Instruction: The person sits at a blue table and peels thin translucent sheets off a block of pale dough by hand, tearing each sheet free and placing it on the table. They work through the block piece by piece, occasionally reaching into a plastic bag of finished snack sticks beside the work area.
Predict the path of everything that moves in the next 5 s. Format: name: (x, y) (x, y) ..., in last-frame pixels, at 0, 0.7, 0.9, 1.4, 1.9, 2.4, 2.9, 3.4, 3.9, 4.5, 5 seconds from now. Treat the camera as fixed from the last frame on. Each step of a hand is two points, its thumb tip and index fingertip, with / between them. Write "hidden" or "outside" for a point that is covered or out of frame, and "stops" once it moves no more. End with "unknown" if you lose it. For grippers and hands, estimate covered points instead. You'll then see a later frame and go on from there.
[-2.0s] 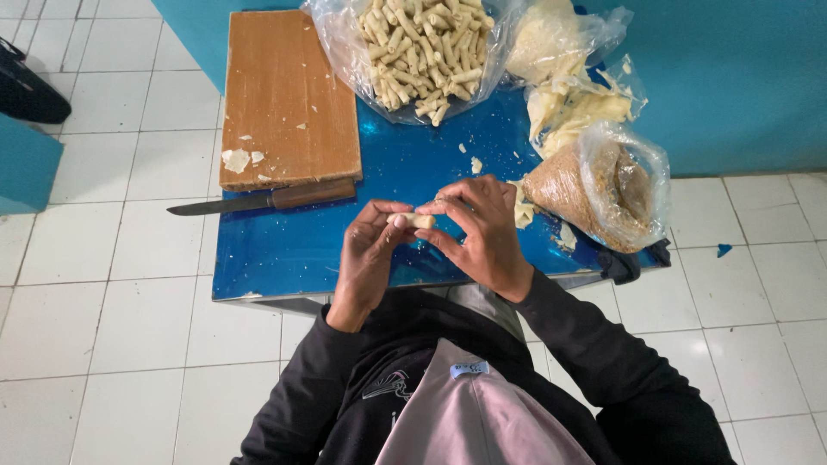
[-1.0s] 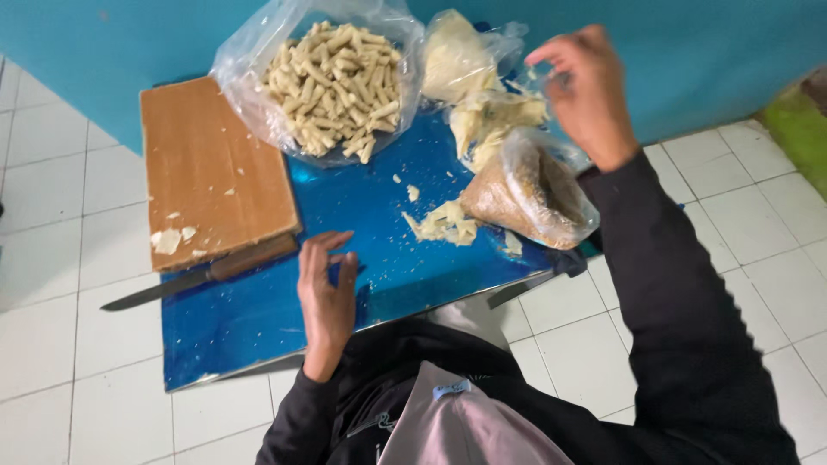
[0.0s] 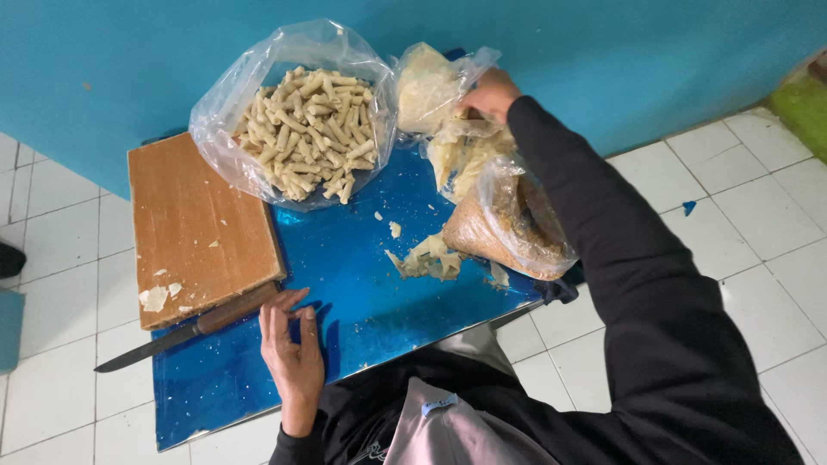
stack of pale dough sheets: hidden (491, 93) (453, 183) (339, 275) (340, 291) (331, 290) (341, 276) (341, 292) stops
left hand: (308, 307)/(304, 290) (326, 297)/(320, 276) (379, 272)/(383, 239) (346, 292)/(340, 271) (340, 298)/(327, 285) (324, 300)/(312, 286) (331, 297)/(317, 276) (345, 303)/(330, 288) (347, 301)/(329, 287) (362, 305)/(333, 292) (350, 300)/(333, 290)
right hand: (454, 104)/(461, 88) (505, 97)/(503, 73) (482, 181)/(460, 149) (355, 285)/(361, 272) (362, 275)/(358, 270) (450, 108)/(450, 106) (435, 81)/(445, 84) (360, 284)/(361, 280) (366, 284)/(366, 295) (361, 286)/(355, 290) (361, 283)/(358, 285)

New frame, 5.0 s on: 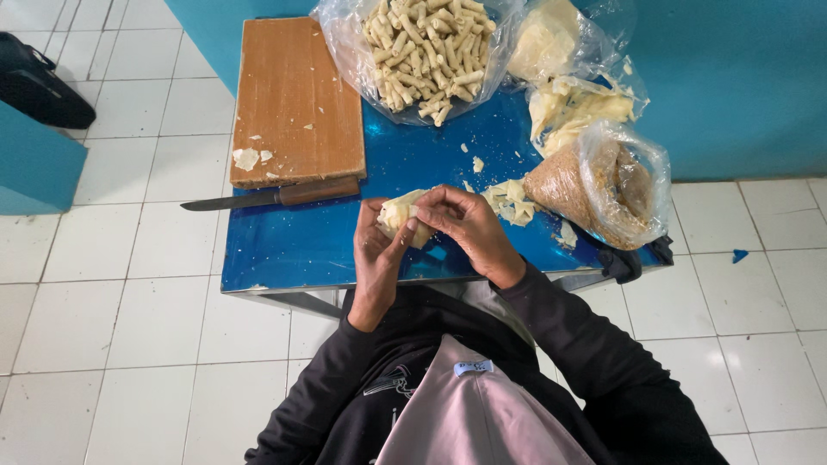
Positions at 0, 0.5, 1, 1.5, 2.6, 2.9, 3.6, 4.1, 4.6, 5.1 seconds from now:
stack of pale dough sheets: (404, 216) (409, 215) (408, 213) (380, 211) (324, 222) stops
thin dough wrapper: hidden hidden hidden (453, 195) (422, 202) stops
left hand: (412, 219)/(397, 206) (409, 215)/(403, 210) (408, 216)/(404, 211) (353, 210)/(358, 205) (405, 203)/(391, 196) (398, 202)/(394, 192) (403, 210)/(390, 177) stops
right hand: (425, 209)/(420, 211) (426, 210)/(424, 216) (426, 210)/(427, 218) (494, 179)/(483, 178) (589, 132)/(563, 132) (574, 127)/(574, 121) (433, 203)/(417, 195) (566, 126)/(548, 130) (521, 153)/(496, 161) (435, 202)/(408, 183)

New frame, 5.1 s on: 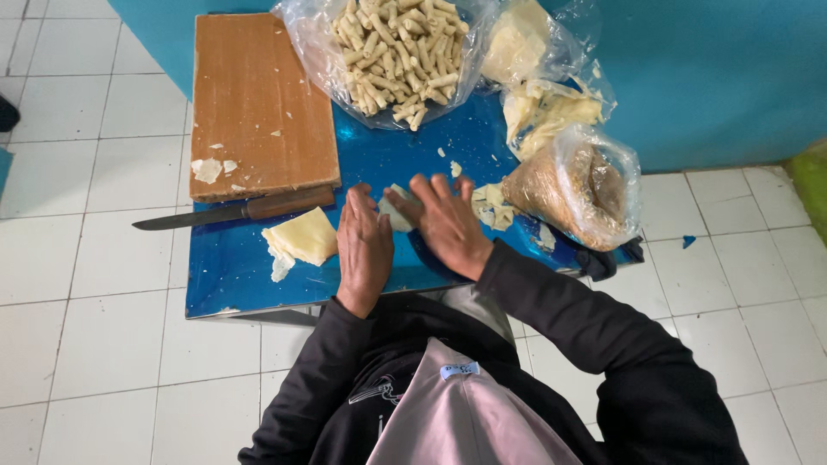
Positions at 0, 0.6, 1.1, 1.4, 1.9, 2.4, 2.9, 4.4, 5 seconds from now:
left hand: (384, 219)/(369, 188) (374, 217)/(359, 189) (373, 215)/(360, 187) (375, 216)/(360, 188) (391, 209)/(374, 182) (396, 228)/(390, 198) (389, 215)/(389, 197) (399, 210)/(394, 203) (392, 207)/(390, 198)
right hand: (414, 208)/(385, 190) (604, 185)/(599, 187) (595, 213)/(585, 210) (596, 181)/(596, 177) (401, 214)/(399, 210) (455, 228)/(457, 230) (448, 228)/(434, 213) (409, 213)/(408, 204) (414, 201)/(411, 194)

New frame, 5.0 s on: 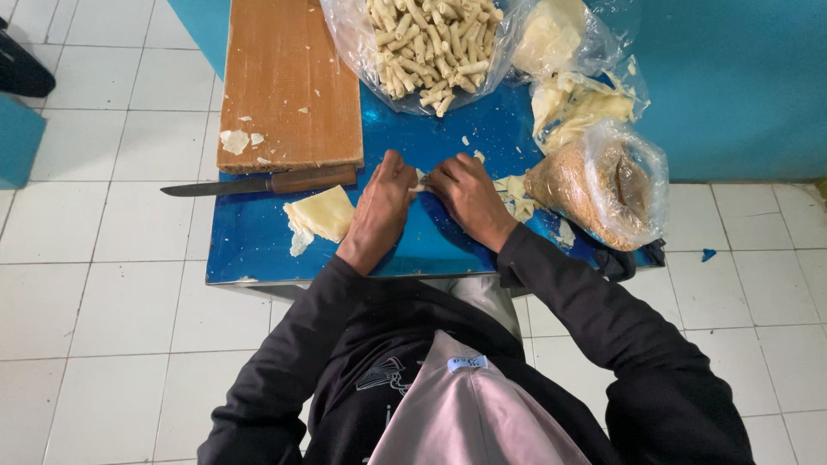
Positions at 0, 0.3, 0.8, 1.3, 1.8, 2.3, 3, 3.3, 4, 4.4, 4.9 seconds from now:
stack of pale dough sheets: (320, 214) (320, 214) (320, 214) (328, 219) (358, 222) (498, 163) (503, 144) (427, 226) (520, 172) (505, 188) (479, 154)
thin dough wrapper: (417, 183) (414, 177) (408, 159) (423, 116) (423, 116) (419, 118) (324, 109) (407, 118) hidden hidden hidden
knife with wooden handle: (262, 185) (262, 185) (262, 185) (262, 185) (265, 182) (279, 188) (279, 188) (279, 188) (279, 188) (279, 188) (274, 177)
left hand: (410, 193)/(409, 184) (401, 182)/(402, 174) (295, 211)/(282, 195) (312, 204)/(301, 203) (332, 217)/(331, 199) (432, 134)/(406, 102) (324, 124)/(319, 96) (392, 129)/(398, 110) (411, 45)/(409, 8) (375, 198)/(387, 166) (338, 190)/(351, 163)
right hand: (432, 189)/(430, 182) (437, 189)/(426, 175) (424, 156)/(412, 134) (332, 228)/(336, 208) (358, 224)/(346, 181) (498, 151)/(504, 134) (504, 126)/(519, 112) (429, 220)/(443, 209) (522, 171)/(530, 161) (508, 194)/(507, 179) (484, 144)/(487, 133)

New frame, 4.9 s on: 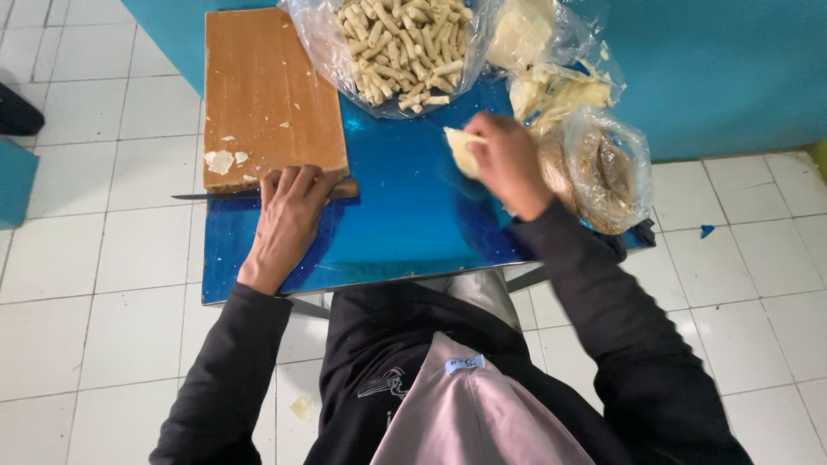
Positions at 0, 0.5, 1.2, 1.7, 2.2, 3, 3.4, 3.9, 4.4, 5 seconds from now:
stack of pale dough sheets: (464, 151) (404, 207) (395, 210) (355, 230) (373, 220) (361, 229) (342, 227) (330, 230) stops
thin dough wrapper: hidden hidden hidden (459, 160) (415, 206) (415, 206) hidden hidden hidden hidden
thin dough wrapper: hidden hidden hidden hidden hidden (434, 200) (415, 206) (423, 209) stops
left hand: (329, 199)/(339, 172) (379, 222)/(399, 207) (404, 213)/(398, 196) (357, 230)/(338, 216) (369, 225)/(352, 213) (359, 226)/(339, 213) (366, 231)/(349, 204) (404, 224)/(392, 199) (405, 223)/(400, 204) (420, 236)/(411, 210)
right hand: (469, 141)/(470, 130) (403, 189)/(396, 182) (415, 207)/(412, 207) (469, 162)/(467, 163) (463, 161)/(455, 153) (456, 186)/(448, 180) (435, 223)/(425, 213) (490, 174)/(463, 166) (553, 104)/(548, 101) (516, 120)/(486, 131)

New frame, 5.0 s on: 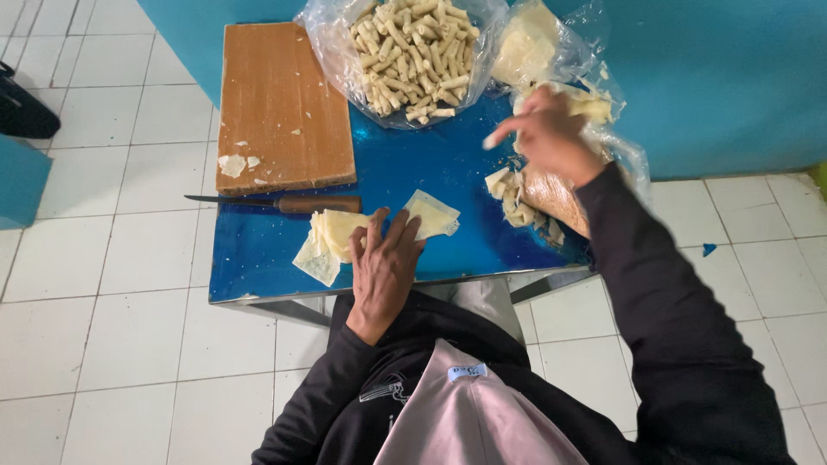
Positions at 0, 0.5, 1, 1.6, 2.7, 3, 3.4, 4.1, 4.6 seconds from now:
left hand: (423, 243)/(415, 218) (422, 245)/(416, 221) (421, 247)/(415, 227) (419, 244)/(414, 226) (400, 235)/(388, 223) (401, 231)/(397, 229) (403, 223)/(400, 213) (420, 242)/(416, 213) (413, 229)/(413, 214)
right hand: (519, 133)/(490, 143) (446, 213)/(418, 206) (450, 219)/(411, 206) (458, 207)/(414, 191) (610, 197)/(605, 201) (603, 210)/(597, 208) (533, 188)/(530, 184) (470, 245)/(441, 229) (481, 249)/(453, 232)

